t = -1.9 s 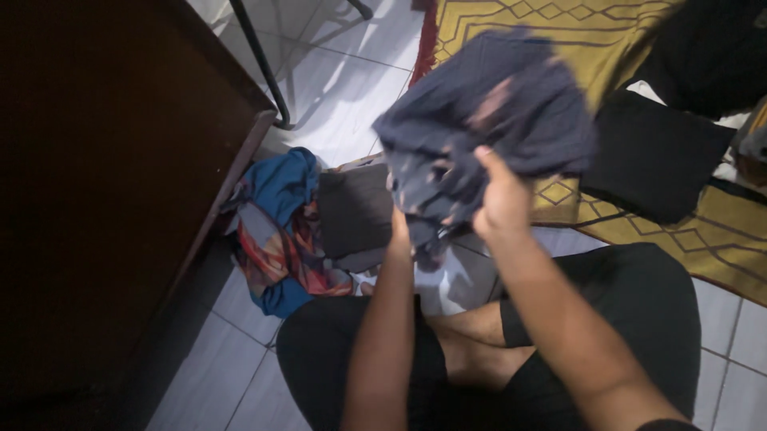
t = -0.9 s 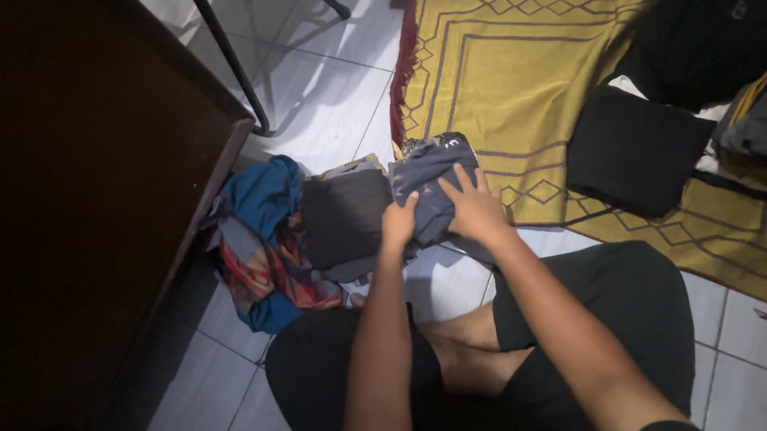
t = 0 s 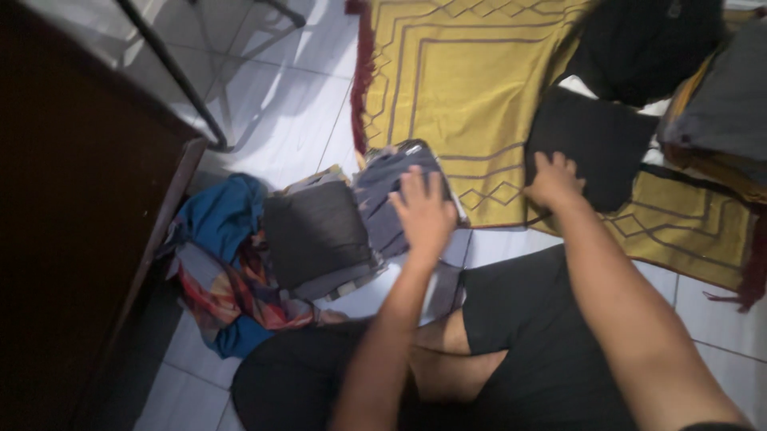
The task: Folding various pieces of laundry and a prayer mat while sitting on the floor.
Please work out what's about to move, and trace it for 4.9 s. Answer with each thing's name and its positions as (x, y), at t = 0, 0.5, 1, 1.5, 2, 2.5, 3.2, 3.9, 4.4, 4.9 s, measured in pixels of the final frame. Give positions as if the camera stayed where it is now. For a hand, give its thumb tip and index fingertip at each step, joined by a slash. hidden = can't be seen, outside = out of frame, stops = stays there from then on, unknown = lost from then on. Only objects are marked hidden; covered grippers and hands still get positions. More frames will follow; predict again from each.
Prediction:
navy patterned garment: (398, 198) (388, 205) (388, 205) (388, 205) (388, 205) (388, 205) (388, 205) (381, 207) (394, 205) (403, 227)
folded black garment: (590, 146) (575, 130) (577, 136) (534, 131) (257, 278) (255, 289) (243, 308) (226, 333) stops
left hand: (446, 204)/(427, 173) (531, 174)/(505, 151) (534, 162)/(527, 157) (511, 164)/(510, 140) (294, 249)/(294, 219) (275, 254)/(244, 253) (311, 243)/(283, 233) (366, 216)/(354, 221) (386, 215)/(360, 219) (388, 226)/(392, 226)
right hand: (520, 192)/(537, 154) (562, 167)/(618, 153) (582, 164)/(600, 162) (568, 134)/(540, 146) (369, 200)/(367, 176) (334, 227)/(345, 210) (318, 263)/(317, 231) (395, 228)/(418, 196) (409, 214)/(424, 205) (423, 219)/(430, 208)

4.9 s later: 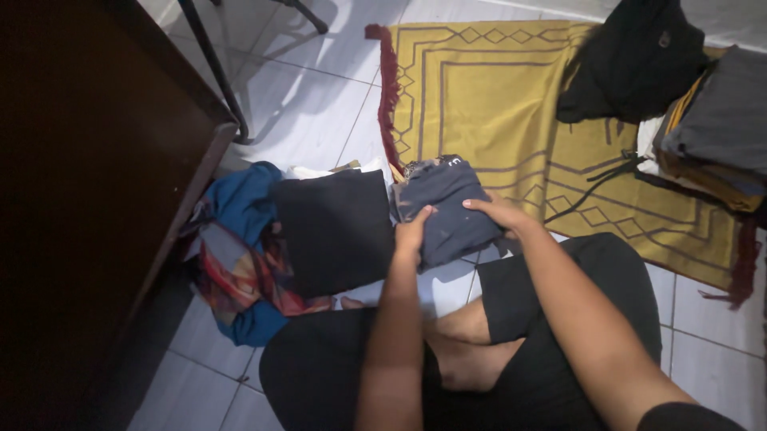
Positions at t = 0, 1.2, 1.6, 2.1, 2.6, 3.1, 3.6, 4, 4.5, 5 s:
navy patterned garment: (443, 211) (357, 194) (353, 189) (347, 185) (353, 200) (346, 199) (343, 203) (341, 207) (340, 215) (352, 216)
blue and red multicolored cloth: (240, 251) (240, 251) (240, 251) (240, 251) (240, 251) (240, 251) (240, 251) (240, 251) (250, 234) (255, 280)
left hand: (430, 208)/(430, 211) (337, 186)/(309, 187) (333, 182)/(312, 177) (321, 178)/(284, 156) (343, 178)/(312, 163) (361, 171)/(332, 148) (363, 176)/(333, 155) (362, 177)/(332, 158) (275, 250)/(250, 246) (239, 306)/(236, 310)
right hand: (465, 204)/(470, 197) (380, 189)/(380, 190) (379, 173)/(381, 170) (368, 178)/(386, 181) (350, 189)/(355, 154) (362, 188)/(378, 157) (369, 189)/(375, 167) (370, 189)/(377, 165) (364, 205)/(380, 172) (308, 276)/(302, 245)

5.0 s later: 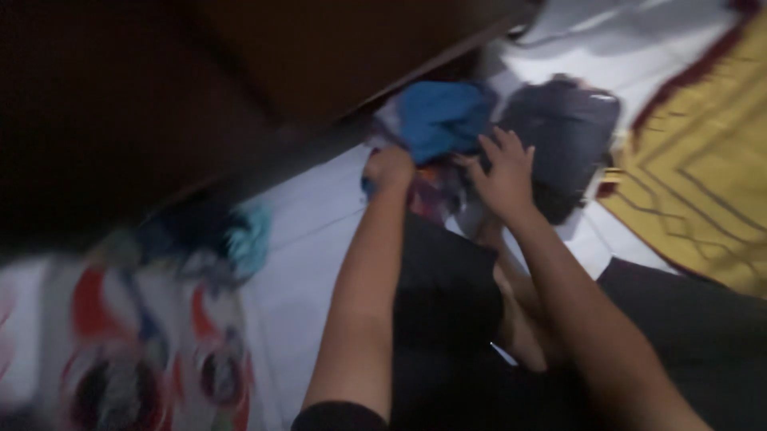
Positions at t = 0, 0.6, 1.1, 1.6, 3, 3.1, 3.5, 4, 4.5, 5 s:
navy patterned garment: (561, 138) (561, 138) (561, 138) (561, 138) (560, 120) (542, 122) (501, 107) (497, 94) (491, 86) (492, 84)
blue and red multicolored cloth: (429, 138) (415, 132) (392, 152) (385, 153) (369, 169) stops
left hand: (396, 158)/(390, 161) (370, 115)/(370, 122) (412, 132)/(375, 126) (440, 155)/(422, 144) (501, 128)/(502, 142) (486, 136)/(480, 145) (456, 110)/(442, 101) (510, 139)/(510, 86) stops
right hand: (470, 165)/(484, 136) (473, 188)/(485, 163) (508, 171)/(522, 153) (526, 171)/(534, 154) (583, 159)/(589, 152) (565, 160)/(566, 151) (505, 159)/(522, 154) (463, 169)/(469, 166) (537, 148)/(532, 147) (543, 145)/(533, 151)

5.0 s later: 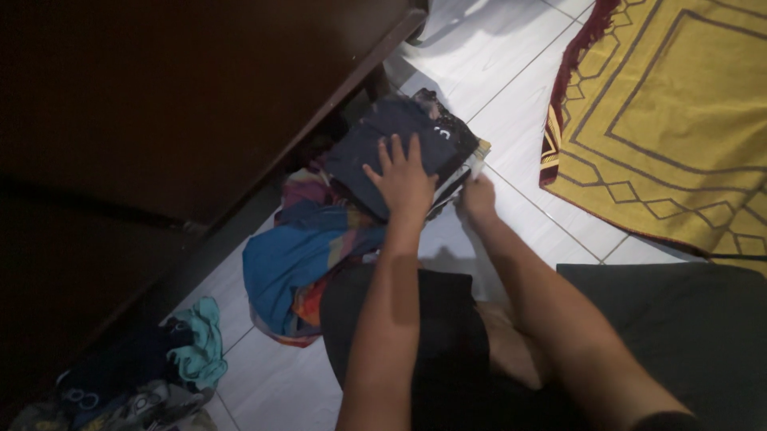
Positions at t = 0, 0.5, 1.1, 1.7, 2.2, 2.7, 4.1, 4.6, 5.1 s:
navy patterned garment: (395, 151) (401, 134) (506, 89) (500, 69) (496, 86) (472, 86) stops
black speckled garment: hidden hidden (404, 140) (398, 157) (406, 154) (404, 144) (505, 88) (505, 102) (505, 102)
folded taupe shirt with white print: hidden hidden (350, 149) (350, 149) (350, 149) (350, 149) (393, 156) (382, 152) (479, 181)
left hand: (437, 183)/(413, 135) (433, 158)/(421, 120) (452, 170)/(424, 128) (463, 163)/(422, 122) (458, 157)/(426, 116) (442, 153)/(416, 118) (456, 195)/(430, 142) (425, 149)/(428, 145) (430, 124)/(416, 123)
right hand: (467, 172)/(460, 180) (472, 159)/(453, 160) (542, 91)/(530, 82) (531, 74)/(528, 68) (474, 131)/(488, 104) (446, 156)/(433, 155) (482, 124)/(511, 100) (446, 164)/(427, 165) (499, 198)/(490, 184)

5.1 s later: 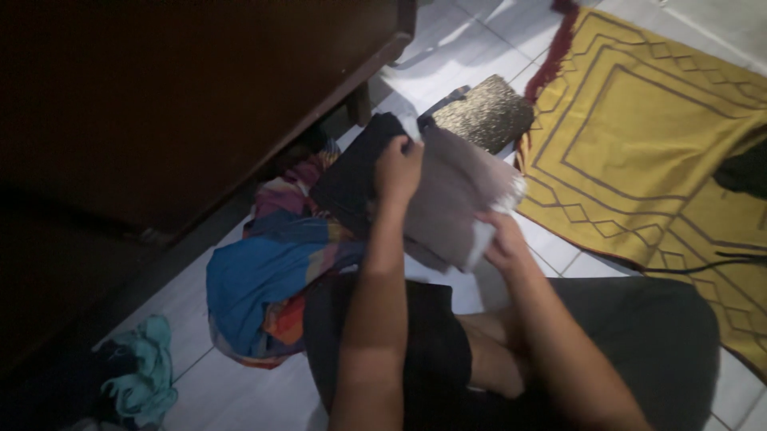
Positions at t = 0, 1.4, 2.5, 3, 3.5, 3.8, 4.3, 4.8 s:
folded black garment: (354, 177) (391, 177) (505, 235) (515, 238) (519, 243) stops
folded taupe shirt with white print: (461, 198) (521, 243) hidden hidden hidden hidden hidden hidden
folded white shirt: hidden (526, 206) (526, 206) (526, 206) (526, 206) (526, 206) (526, 206) (444, 186)
left hand: (419, 139)/(404, 137) (427, 182)/(418, 176) (426, 204)/(425, 170) (438, 205)/(418, 166) (424, 204)/(414, 171) (426, 200)/(412, 170) (439, 204)/(430, 174) (417, 191)/(410, 180)
right hand: (479, 216)/(471, 201) (440, 241)/(446, 211) (523, 254)/(538, 244) (534, 250)/(587, 238) (489, 244)/(517, 214) (489, 245)/(514, 219) (484, 251)/(509, 227) (485, 251)/(512, 226)

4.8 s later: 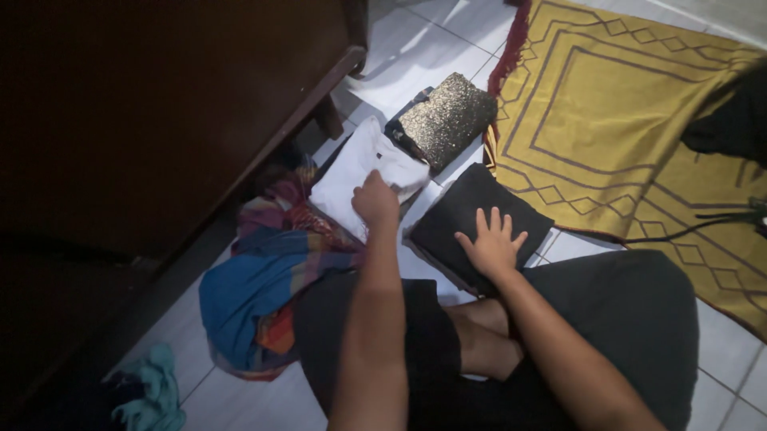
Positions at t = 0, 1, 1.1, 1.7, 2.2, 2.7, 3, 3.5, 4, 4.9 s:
folded black garment: (479, 225) (479, 225) (479, 225) (479, 225) (479, 225) (487, 226) (474, 222) (456, 223) (456, 226) (473, 224)
blue and red multicolored cloth: (266, 278) (266, 278) (266, 278) (266, 278) (266, 278) (266, 278) (266, 278) (266, 278) (276, 279) (346, 271)
folded white shirt: (366, 175) (365, 167) (368, 170) (356, 163) (388, 186) (378, 175) (378, 175) (362, 174) (374, 185) (374, 185)
left hand: (385, 187)/(378, 178) (368, 182)/(359, 159) (376, 188)/(366, 160) (365, 182)/(349, 154) (407, 207)/(401, 176) (395, 197)/(395, 165) (419, 198)/(392, 163) (413, 174)/(383, 157) (335, 228)/(313, 214) (409, 245)/(399, 236)
right hand: (456, 236)/(480, 209) (458, 237)/(482, 208) (458, 237)/(482, 208) (458, 238)/(483, 209) (459, 237)/(484, 209) (512, 225)/(557, 214) (486, 229)/(538, 215) (473, 235)/(510, 213) (471, 237)/(509, 217) (451, 217)/(430, 208)

